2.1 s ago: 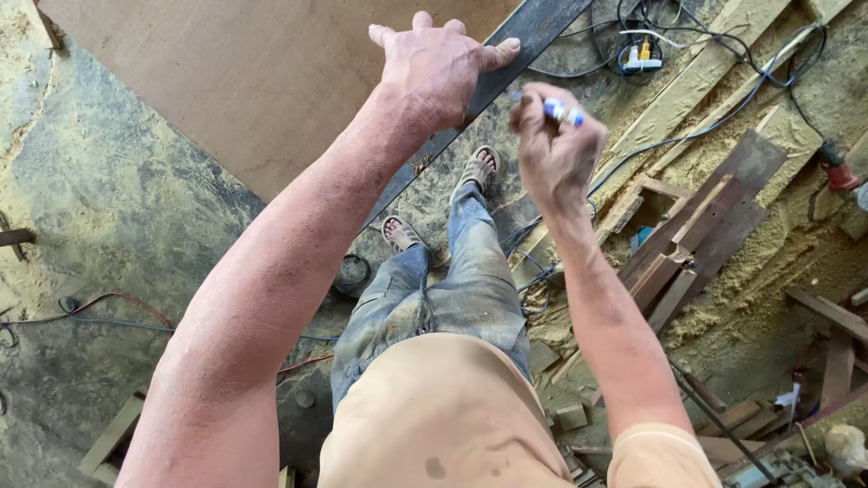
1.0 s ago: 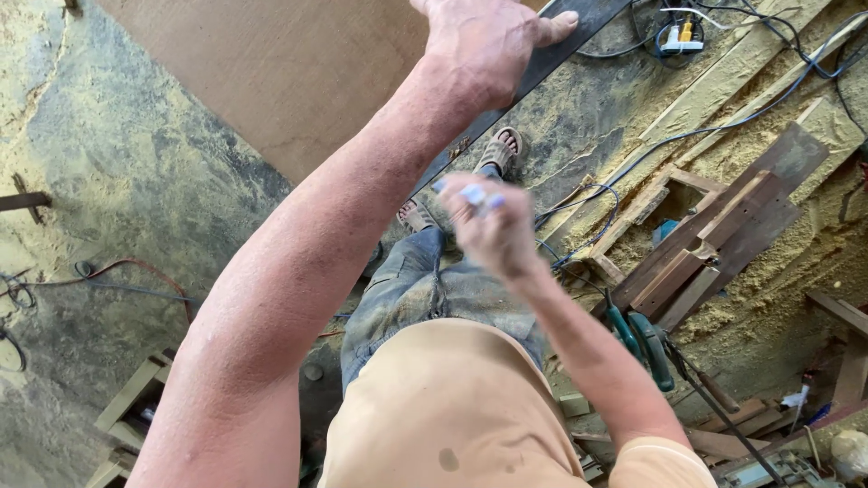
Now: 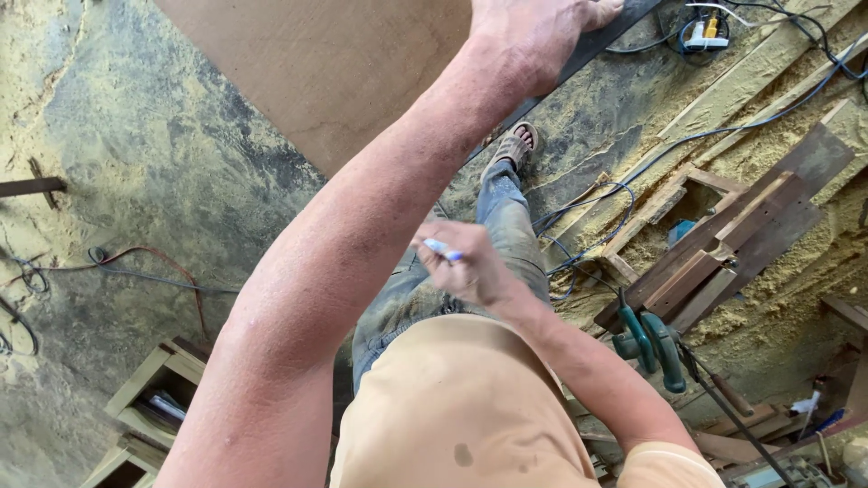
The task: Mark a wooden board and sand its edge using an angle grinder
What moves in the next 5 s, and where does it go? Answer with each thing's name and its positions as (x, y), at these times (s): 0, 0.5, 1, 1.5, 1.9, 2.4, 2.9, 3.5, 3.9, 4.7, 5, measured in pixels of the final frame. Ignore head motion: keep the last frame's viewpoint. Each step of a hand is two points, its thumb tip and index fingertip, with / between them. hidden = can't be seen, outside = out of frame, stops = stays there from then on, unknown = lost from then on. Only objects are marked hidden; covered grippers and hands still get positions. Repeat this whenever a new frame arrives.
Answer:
long metal straightedge: (564, 65) (553, 68) (525, 86) (456, 119) outside outside outside outside outside stops
blue and white pen: (437, 247) (622, 115) outside outside outside outside outside outside outside outside outside
left hand: (552, 46)/(615, 11) (536, 65)/(615, 6) (551, 70)/(618, 4) (456, 161)/(434, 100) outside outside outside outside outside outside outside
right hand: (415, 244)/(407, 242) (604, 103)/(580, 94) outside outside outside outside outside outside outside outside outside

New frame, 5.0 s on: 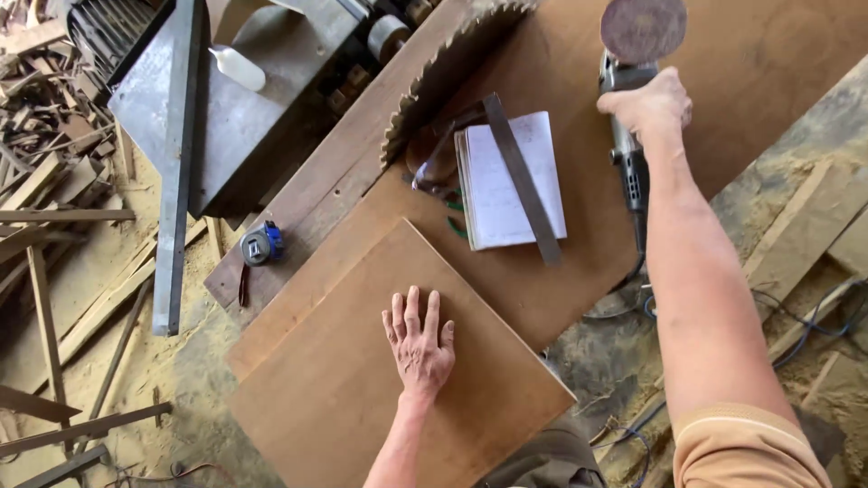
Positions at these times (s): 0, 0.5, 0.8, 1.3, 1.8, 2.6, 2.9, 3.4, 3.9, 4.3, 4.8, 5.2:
angle grinder with orange sanding disc: (628, 122) (643, 486) outside outside outside outside outside outside outside outside outside outside
left hand: (449, 320)/(435, 294) (468, 349)/(450, 320) outside outside outside (420, 467)/(422, 434) stops
right hand: (605, 106)/(656, 86) (617, 457)/(684, 450) outside outside outside outside outside outside outside outside outside outside

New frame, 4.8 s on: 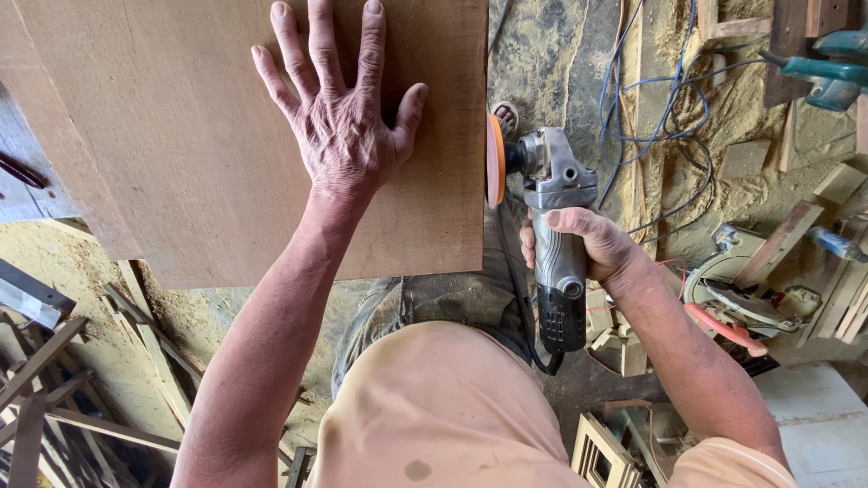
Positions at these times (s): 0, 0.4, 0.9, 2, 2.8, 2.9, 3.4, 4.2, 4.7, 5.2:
angle grinder with orange sanding disc: (559, 244) (556, 259) (548, 285) (539, 284) (543, 275) (542, 287) (535, 319) (540, 245) (561, 147) (567, 171)
left hand: (424, 88)/(374, 6) (424, 85)/(374, 7) (422, 83)/(371, 9) (422, 80)/(369, 5) (421, 77)/(372, 13) (418, 79)/(373, 25) (416, 73)/(375, 37) (418, 79)/(366, 3) (418, 88)/(370, 14) (419, 90)/(370, 11)
right hand: (555, 225)/(532, 223) (551, 239)/(529, 235) (543, 269)/(520, 262) (530, 264)/(513, 260) (536, 261)/(517, 255) (534, 273)/(516, 265) (526, 300)/(511, 297) (529, 223)/(516, 225) (553, 121)/(529, 129) (561, 145)/(532, 143)

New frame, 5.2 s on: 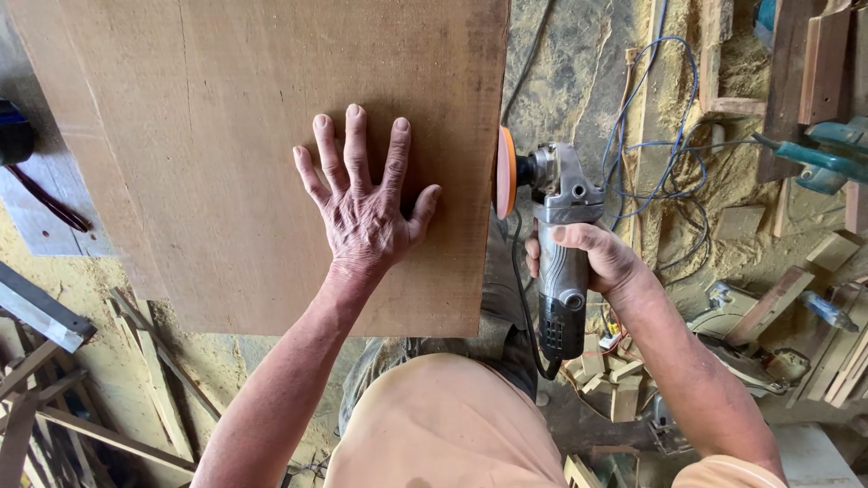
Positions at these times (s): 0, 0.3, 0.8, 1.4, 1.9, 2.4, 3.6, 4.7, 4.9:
angle grinder with orange sanding disc: (564, 260) (562, 271) (558, 289) (544, 281) (547, 260) (545, 297) (545, 293) (539, 341) (538, 350)
right hand: (561, 239)/(535, 229) (559, 254)/(535, 244) (553, 273)/(532, 264) (539, 259)/(520, 255) (541, 237)/(522, 237) (541, 276)/(521, 273) (540, 272)/(521, 267) (534, 323)/(518, 316) (532, 332)/(517, 325)

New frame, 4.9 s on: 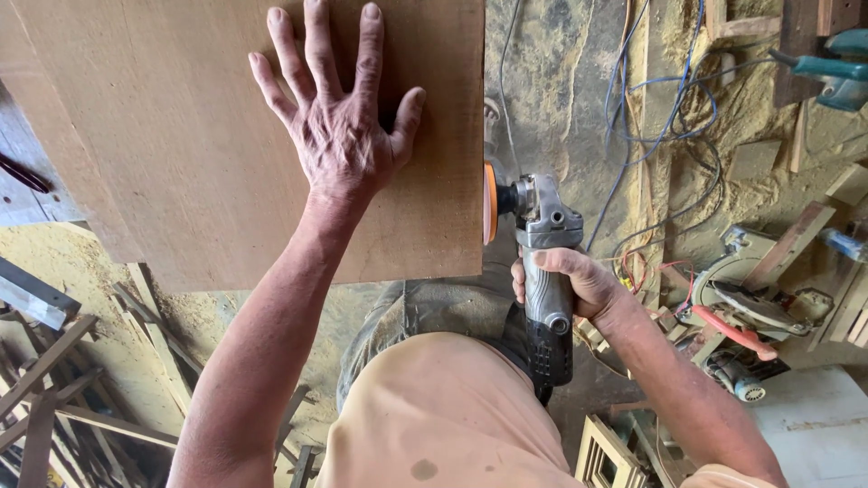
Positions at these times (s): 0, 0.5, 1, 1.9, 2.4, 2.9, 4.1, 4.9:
angle grinder with orange sanding disc: (547, 283) (542, 318) (540, 307) (553, 200) (582, 41) outside outside (598, 4)
left hand: (422, 92)/(371, 11) (422, 86)/(371, 17) (421, 82)/(369, 11) (420, 90)/(370, 14) outside outside outside outside
right hand: (539, 263)/(522, 260) (532, 298)/(516, 291) (528, 288)/(514, 284) (544, 174)/(523, 179) (568, 6)/(546, 25) outside outside outside

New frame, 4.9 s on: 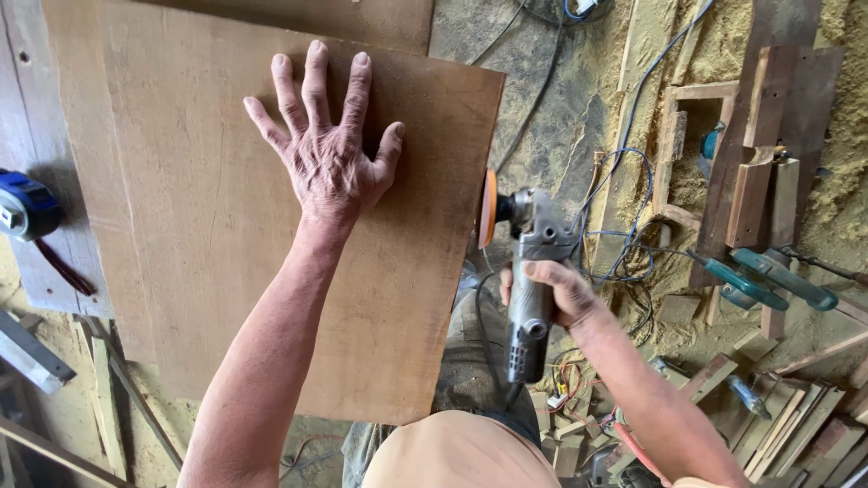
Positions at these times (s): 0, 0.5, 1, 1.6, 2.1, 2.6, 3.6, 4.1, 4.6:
angle grinder with orange sanding disc: (534, 291) (514, 301) (532, 258) (546, 228) (530, 300) (505, 348) (504, 338) (509, 334) (516, 303)
left hand: (398, 127)/(362, 58) (402, 126)/(362, 59) (403, 131)/(364, 57) (403, 129)/(363, 59) (399, 124)/(361, 60) (394, 123)/(364, 71) (395, 126)/(360, 74) (393, 123)/(363, 82) (397, 123)/(361, 74)
right hand: (527, 275)/(514, 262) (511, 276)/(494, 272) (528, 231)/(511, 228) (543, 204)/(523, 190) (525, 281)/(506, 271) (501, 326)/(486, 321) (502, 314)/(484, 312) (507, 311)/(487, 300) (514, 279)/(498, 272)

